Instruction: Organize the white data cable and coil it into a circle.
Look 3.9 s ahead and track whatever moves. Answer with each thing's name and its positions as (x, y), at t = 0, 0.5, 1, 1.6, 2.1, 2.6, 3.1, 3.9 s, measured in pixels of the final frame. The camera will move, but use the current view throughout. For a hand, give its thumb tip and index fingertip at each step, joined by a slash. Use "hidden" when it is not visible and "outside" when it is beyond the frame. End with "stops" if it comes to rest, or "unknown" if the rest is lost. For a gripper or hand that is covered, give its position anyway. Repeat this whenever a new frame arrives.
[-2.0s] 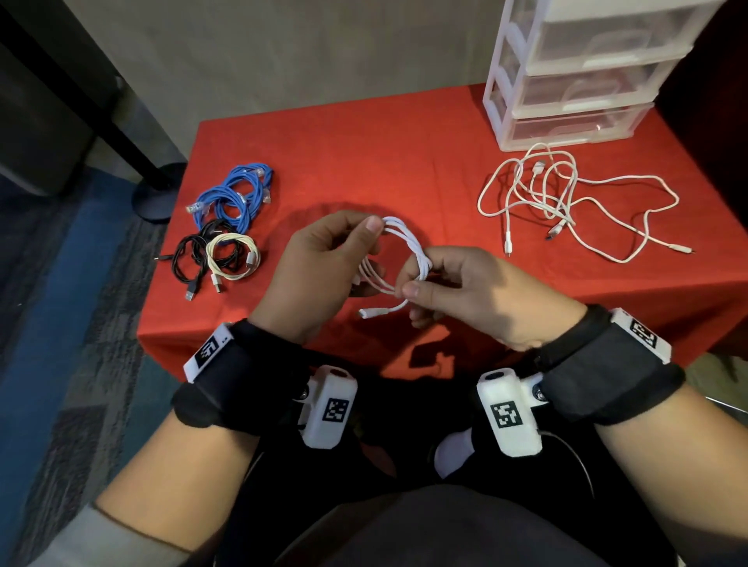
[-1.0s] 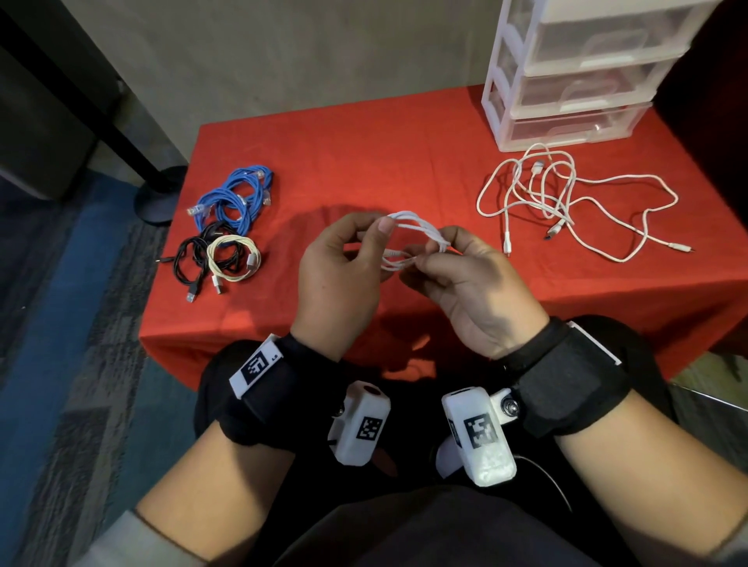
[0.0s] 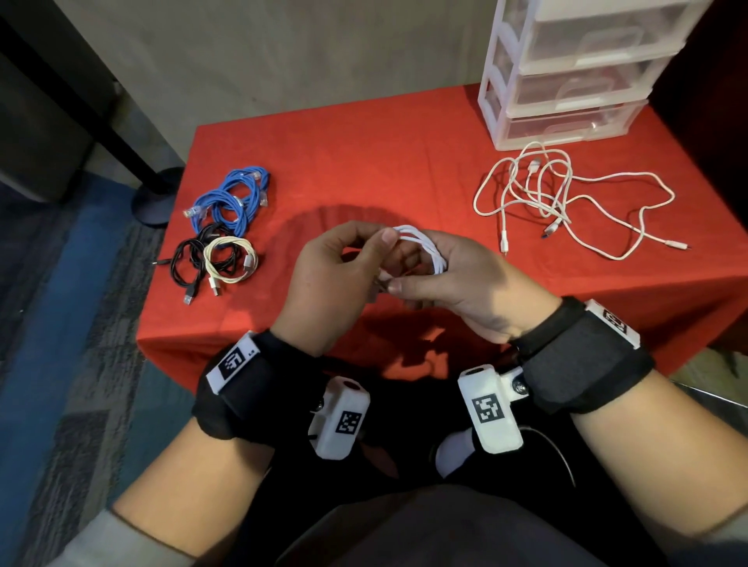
white data cable: (415, 254) (382, 260) (391, 264) (400, 267) (400, 262) (402, 280) (400, 287) (408, 276)
left hand: (387, 233)/(391, 243) (372, 243)/(376, 250) (379, 251)/(384, 274) (374, 252)/(392, 256) (377, 241)/(383, 252) (381, 255)/(386, 265) (389, 279)/(399, 272) (380, 254)/(379, 257)
right hand: (389, 289)/(384, 260) (409, 256)/(407, 247) (406, 245)/(396, 260) (403, 249)/(394, 244) (406, 242)/(410, 231) (414, 265)/(399, 250) (403, 266)/(394, 262) (395, 257)/(400, 271)

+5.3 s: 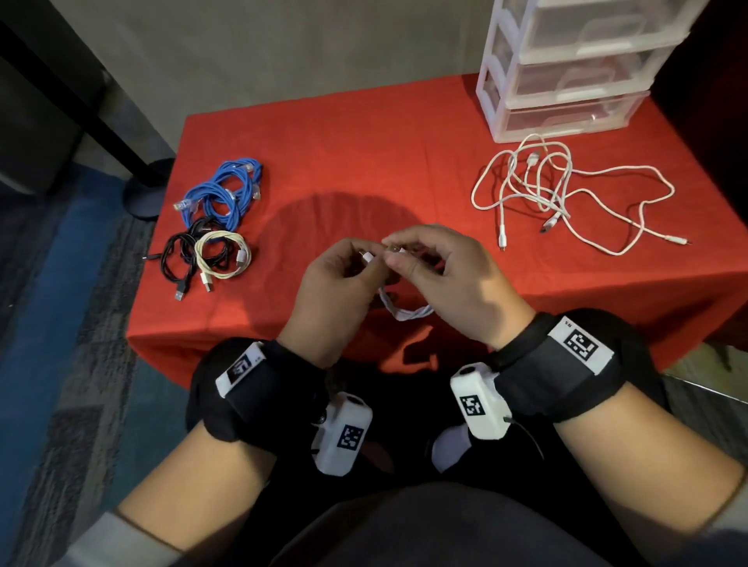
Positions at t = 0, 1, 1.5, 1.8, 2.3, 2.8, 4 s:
white data cable: (402, 288) (400, 267) (248, 253) stops
white data cable: (522, 186) (522, 186) (522, 186) (522, 182) (392, 230) (368, 241) (410, 286)
left hand: (387, 258)/(388, 258) (381, 266)/(380, 267) (235, 239)/(231, 247) (253, 240)/(252, 235) (396, 251)/(409, 266) (361, 255)/(374, 263) (391, 231)/(392, 230)
right hand: (391, 256)/(388, 246) (409, 249)/(397, 251) (439, 232)/(437, 238) (487, 238)/(495, 217) (419, 297)/(406, 295) (442, 277)/(423, 250) (410, 245)/(414, 221)

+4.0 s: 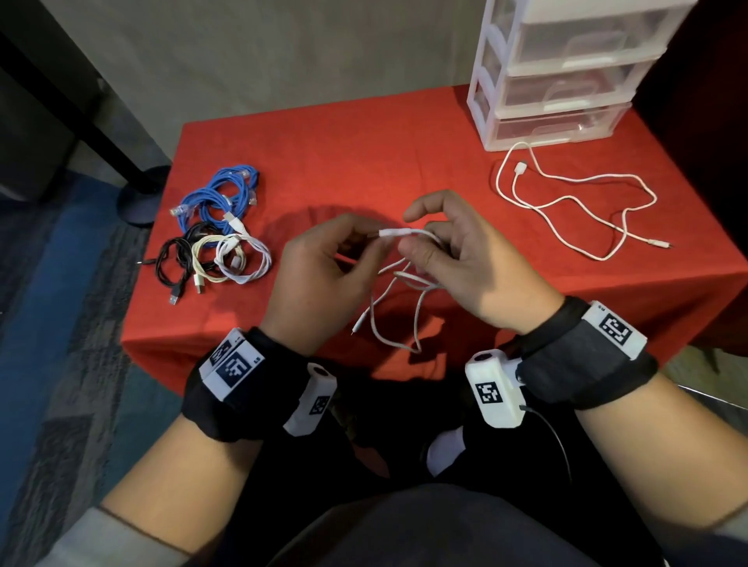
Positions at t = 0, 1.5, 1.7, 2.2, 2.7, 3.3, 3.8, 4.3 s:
white data cable: (403, 286) (418, 310) (429, 306) (426, 303) (426, 300) (381, 260) (381, 256) (406, 306)
left hand: (385, 235)/(386, 233) (385, 236)/(389, 253) (388, 251)/(400, 276) (384, 264)/(404, 281) (381, 256)/(394, 269) (344, 237)/(363, 238) (357, 221)/(377, 230) (399, 259)/(401, 231)
right hand: (404, 248)/(407, 225) (405, 235)/(396, 239) (401, 248)/(402, 242) (415, 244)/(414, 245) (417, 231)/(422, 237) (419, 222)/(411, 229) (405, 239)/(406, 255) (419, 240)/(403, 221)

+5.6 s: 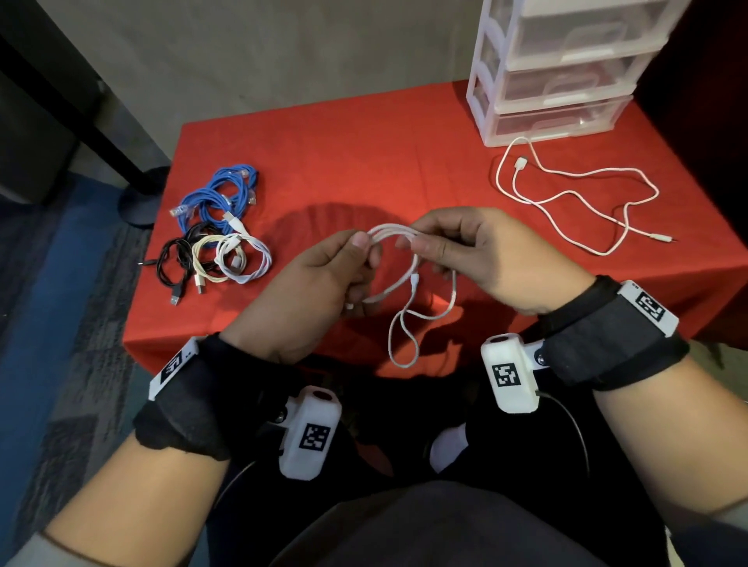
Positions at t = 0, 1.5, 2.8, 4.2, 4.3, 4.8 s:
white data cable: (406, 281) (414, 270) (386, 264) (429, 288) (431, 282) (383, 271)
left hand: (364, 236)/(377, 262) (393, 232)/(418, 249) (341, 219)/(349, 236) (396, 264)/(411, 302) (393, 262)/(412, 299) (343, 238)/(358, 260)
right hand: (412, 240)/(405, 250) (426, 220)/(419, 240) (410, 233)/(397, 248) (414, 260)/(419, 263) (416, 252)/(416, 255) (429, 236)/(432, 261)

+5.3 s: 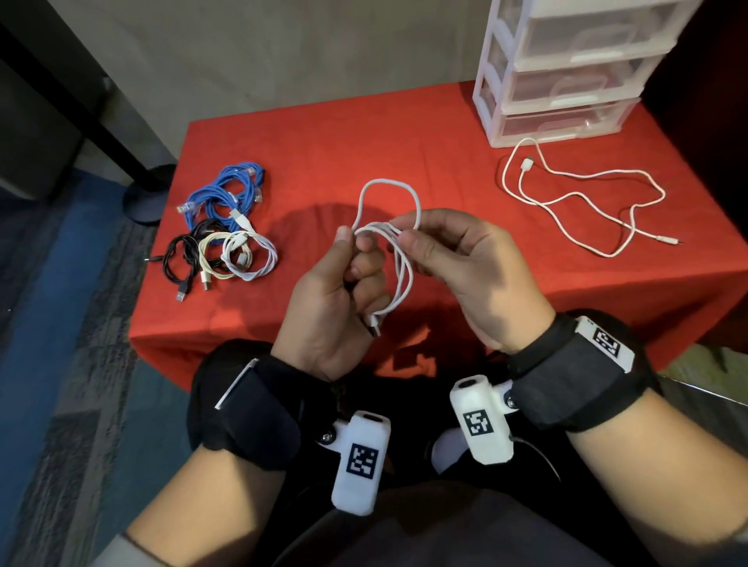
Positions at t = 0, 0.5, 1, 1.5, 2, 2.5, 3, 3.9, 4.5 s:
white data cable: (388, 251) (394, 253) (410, 247) (397, 251) (365, 240) (360, 246) (386, 253) (389, 253) (388, 277)
left hand: (350, 228)/(366, 248) (356, 234)/(382, 262) (369, 226)/(394, 253) (362, 226)/(388, 252) (311, 203)/(336, 224) (323, 207)/(347, 227) (349, 215)/(370, 236) (343, 224)/(371, 240) (366, 232)/(388, 253)
right hand: (400, 242)/(396, 226) (399, 261)/(387, 249) (411, 250)/(405, 215) (395, 278)/(404, 228) (437, 264)/(444, 261) (452, 277)/(450, 275) (455, 251)/(437, 246) (387, 273)/(375, 276) (390, 239)/(388, 241)

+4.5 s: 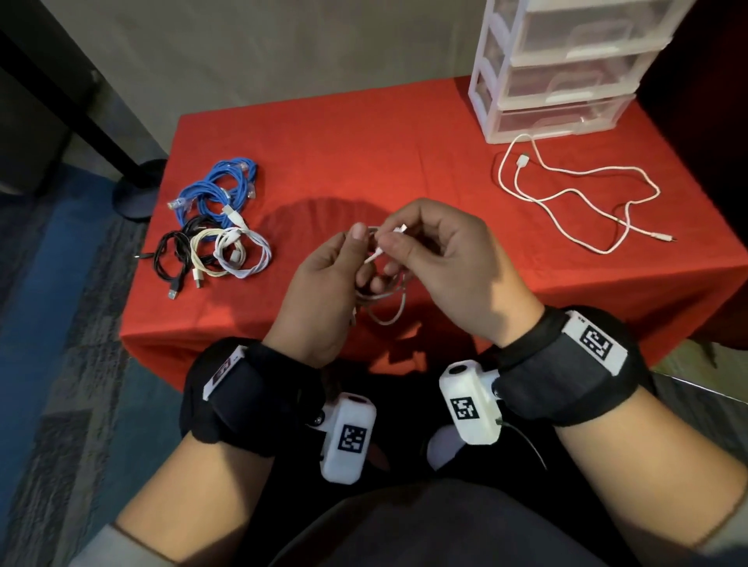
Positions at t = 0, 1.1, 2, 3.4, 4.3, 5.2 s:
white data cable: (385, 275) (380, 270) (385, 274) (389, 277) (396, 267) (398, 258)
left hand: (361, 228)/(384, 250) (368, 240)/(375, 267) (383, 250)/(382, 264) (371, 238)/(392, 260) (377, 237)/(386, 247) (379, 227)/(383, 241)
right hand: (386, 235)/(384, 237) (395, 263)/(396, 280) (401, 269)/(396, 271) (408, 248)/(397, 242) (413, 265)/(407, 256) (408, 264)/(396, 239)

